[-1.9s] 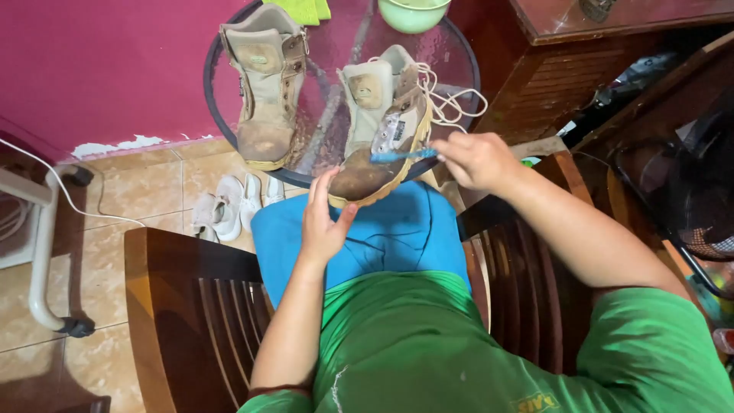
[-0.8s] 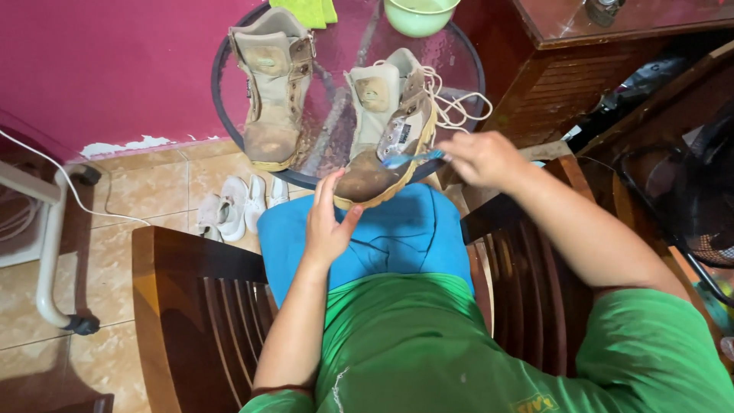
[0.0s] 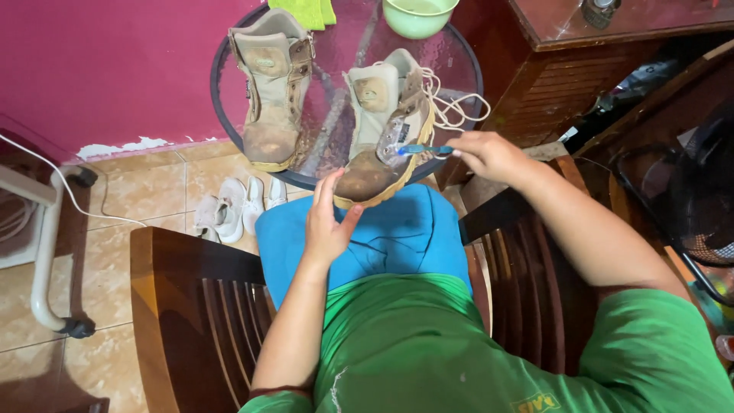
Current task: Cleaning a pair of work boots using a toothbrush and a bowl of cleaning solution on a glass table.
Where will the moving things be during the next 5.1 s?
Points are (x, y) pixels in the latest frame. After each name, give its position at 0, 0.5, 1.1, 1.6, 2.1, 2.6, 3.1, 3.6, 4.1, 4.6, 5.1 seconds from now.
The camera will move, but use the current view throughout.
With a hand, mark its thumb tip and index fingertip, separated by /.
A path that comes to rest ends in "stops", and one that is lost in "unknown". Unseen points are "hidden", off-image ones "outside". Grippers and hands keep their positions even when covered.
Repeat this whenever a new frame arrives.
blue toothbrush: (431, 150) (424, 151) (427, 150) (421, 133) (415, 129) (405, 147) (421, 118) (400, 162) (420, 122) (420, 134) (400, 162)
right hand: (456, 151)/(441, 145) (447, 156)/(435, 148) (449, 153)/(438, 145) (450, 145)/(437, 133) (441, 143)/(435, 133) (438, 155)/(431, 148) (448, 132)/(442, 125) (438, 163)/(428, 155) (450, 135)/(445, 128) (445, 142)/(440, 134) (435, 164)/(428, 157)

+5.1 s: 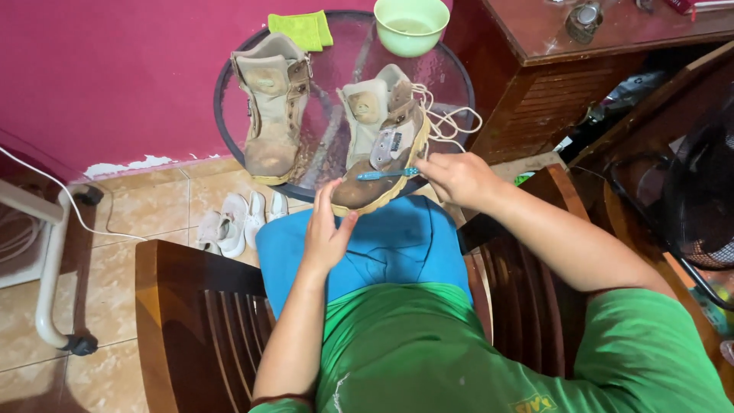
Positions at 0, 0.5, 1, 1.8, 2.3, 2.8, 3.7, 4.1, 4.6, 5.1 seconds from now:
blue toothbrush: (395, 173) (418, 130) (407, 161) (411, 139) (417, 149) (414, 158) (416, 167) (406, 161) (415, 135) (405, 152)
right hand: (428, 174)/(421, 168) (446, 145)/(438, 135) (431, 164)/(425, 156) (435, 153)/(428, 143) (443, 155)/(433, 147) (444, 163)/(437, 154) (444, 170)/(431, 162) (431, 162)/(425, 156) (444, 148)/(438, 140) (432, 155)/(425, 150)

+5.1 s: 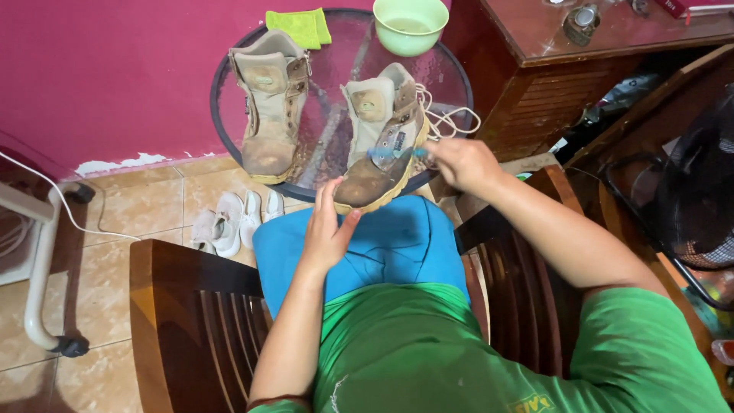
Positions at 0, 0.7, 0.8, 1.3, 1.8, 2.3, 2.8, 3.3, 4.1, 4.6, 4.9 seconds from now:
blue toothbrush: (405, 153) (415, 129) (414, 135) (413, 154) (408, 165) (416, 164) (427, 147) (408, 171) (419, 125) (398, 170) (402, 160)
right hand: (432, 157)/(425, 151) (440, 141)/(433, 131) (437, 149)/(429, 139) (438, 157)/(430, 149) (437, 165)/(427, 156) (445, 166)/(435, 156) (460, 146)/(451, 140) (436, 167)/(428, 160) (451, 137)/(441, 128) (429, 170)/(419, 162) (428, 163)/(424, 157)

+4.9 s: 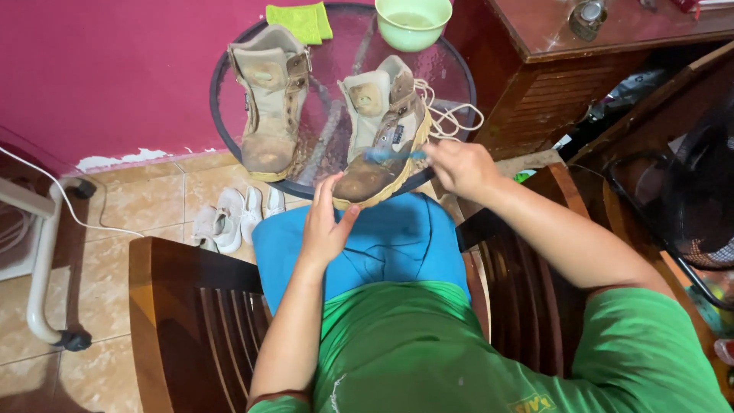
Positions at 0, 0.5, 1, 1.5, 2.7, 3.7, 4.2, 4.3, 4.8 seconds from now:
blue toothbrush: (403, 156) (414, 125) (406, 160) (412, 144) (443, 120) (409, 143) (396, 140) (408, 113) (409, 121)
right hand: (430, 159)/(425, 153) (441, 139)/(437, 128) (433, 161)/(429, 153) (435, 150)/(430, 142) (463, 132)/(455, 121) (435, 148)/(427, 141) (424, 146)/(418, 141) (437, 124)/(430, 116) (439, 134)/(436, 125)

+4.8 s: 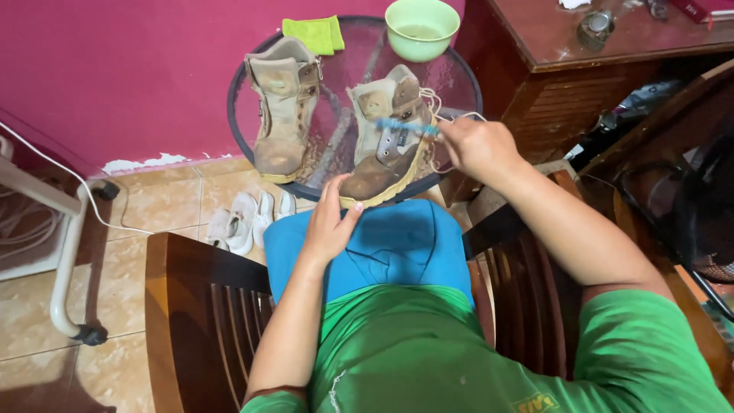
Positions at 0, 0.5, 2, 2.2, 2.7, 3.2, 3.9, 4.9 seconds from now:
blue toothbrush: (414, 127) (415, 144) (415, 170) (408, 177) (425, 162) (417, 172) (432, 157) (413, 157)
right hand: (443, 140)/(441, 131) (442, 151)/(450, 151) (438, 175)/(431, 166) (436, 178)/(427, 168) (449, 161)/(440, 153) (437, 173)/(430, 165) (454, 161)/(447, 151) (439, 162)/(432, 151)

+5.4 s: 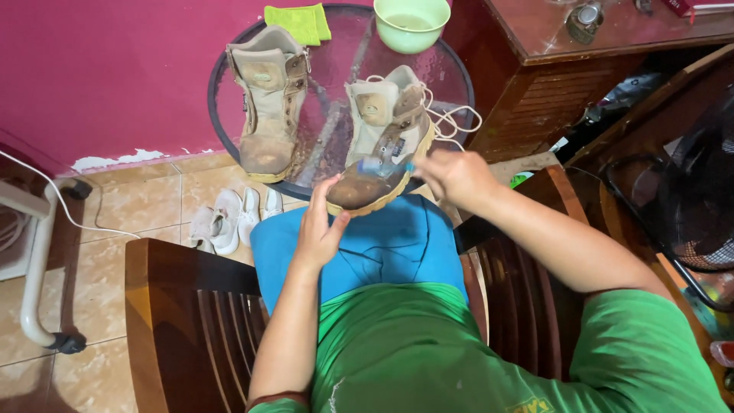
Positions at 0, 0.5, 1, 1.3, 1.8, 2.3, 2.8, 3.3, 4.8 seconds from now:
blue toothbrush: (392, 168) (416, 131) (398, 168) (400, 177) (414, 145) (421, 169) (411, 167) (409, 171) (410, 143)
right hand: (420, 173)/(412, 166) (441, 140)/(438, 129) (425, 173)/(417, 161) (426, 181)/(419, 171) (439, 153)/(429, 140) (441, 171)/(435, 161) (433, 174)/(425, 163) (433, 173)/(424, 163) (434, 156)/(433, 150)

